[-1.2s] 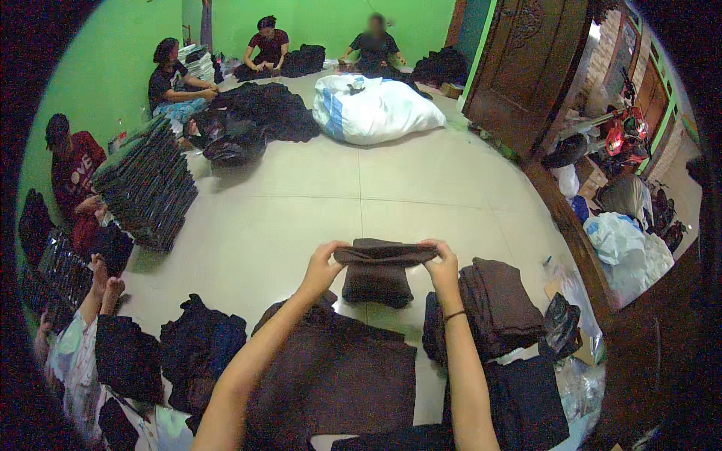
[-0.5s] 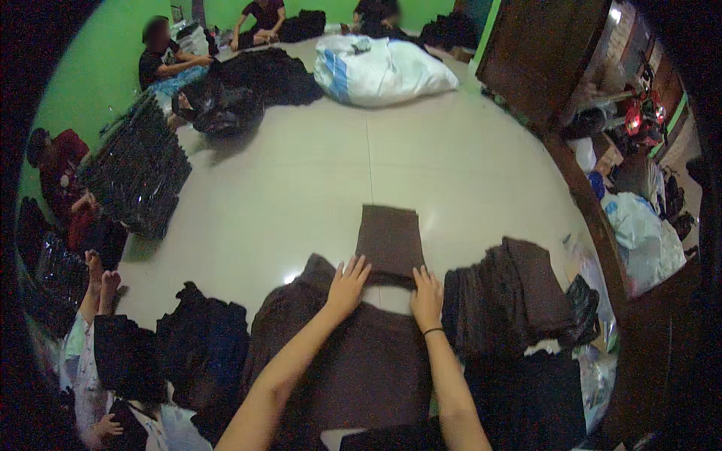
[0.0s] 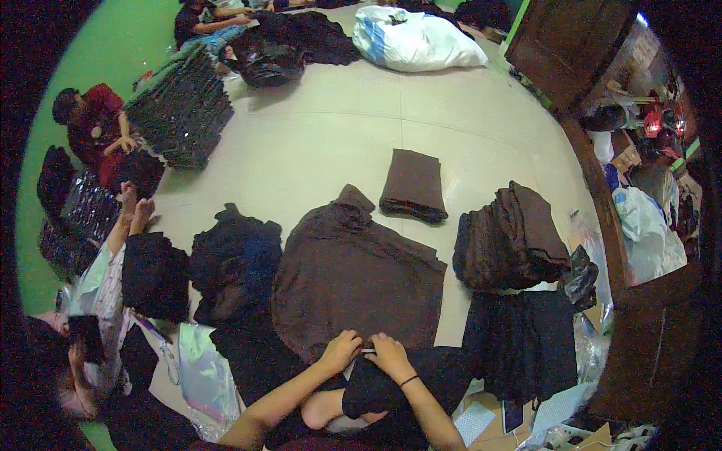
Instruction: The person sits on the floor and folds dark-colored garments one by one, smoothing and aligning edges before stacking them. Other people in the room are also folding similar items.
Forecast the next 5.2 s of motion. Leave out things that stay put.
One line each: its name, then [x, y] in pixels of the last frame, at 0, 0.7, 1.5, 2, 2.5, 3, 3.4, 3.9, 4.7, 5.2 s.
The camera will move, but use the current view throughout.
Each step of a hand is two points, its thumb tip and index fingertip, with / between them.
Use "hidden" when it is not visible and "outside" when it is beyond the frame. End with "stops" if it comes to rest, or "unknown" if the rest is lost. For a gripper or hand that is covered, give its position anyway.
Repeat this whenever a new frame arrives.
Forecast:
brown garment: [359, 284] [356, 275] [358, 279] [358, 280] [359, 284] [361, 285] [360, 287] [361, 309] [356, 316] [356, 320]
left hand: [358, 350]/[359, 343] [328, 335]/[332, 322] [290, 279]/[282, 274] [277, 292]/[274, 292] [282, 274]/[283, 264] [350, 218]/[352, 208] [341, 228]/[338, 216] [311, 310]/[309, 301] [395, 340]/[402, 335] [408, 351]/[405, 346]
right hand: [368, 354]/[373, 340] [407, 323]/[405, 318] [430, 314]/[437, 306] [437, 308]/[439, 307] [434, 302]/[442, 288] [434, 290]/[438, 282] [433, 290]/[437, 283] [437, 309]/[430, 302] [428, 307]/[437, 297] [428, 302]/[435, 301]

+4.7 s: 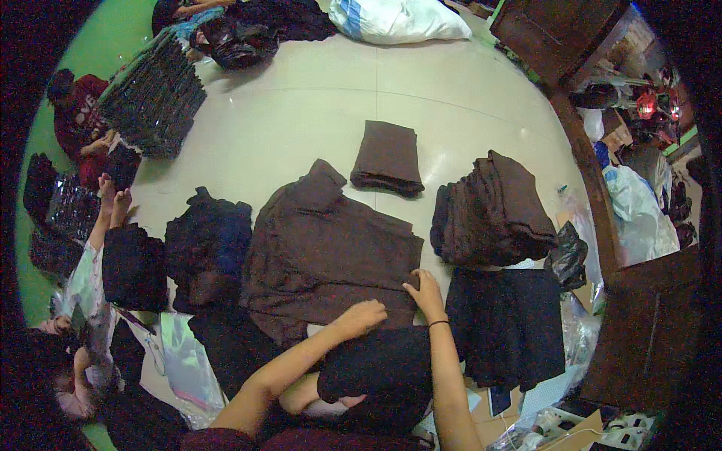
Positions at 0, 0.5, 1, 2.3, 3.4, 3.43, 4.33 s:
brown garment: [333, 295] [331, 300] [318, 293] [349, 243] [367, 196] [373, 182] [389, 148]
left hand: [373, 320]/[379, 315] [386, 331]/[384, 326] [276, 305]/[274, 305] [324, 249]/[326, 231] [327, 185]/[330, 187] [334, 165]/[338, 166] [354, 186]/[350, 182]
right hand: [406, 285]/[416, 274] [405, 280]/[413, 278] [297, 237]/[299, 238] [387, 254]/[391, 227] [407, 196]/[410, 203] [416, 175]/[418, 182] [417, 189]/[424, 178]

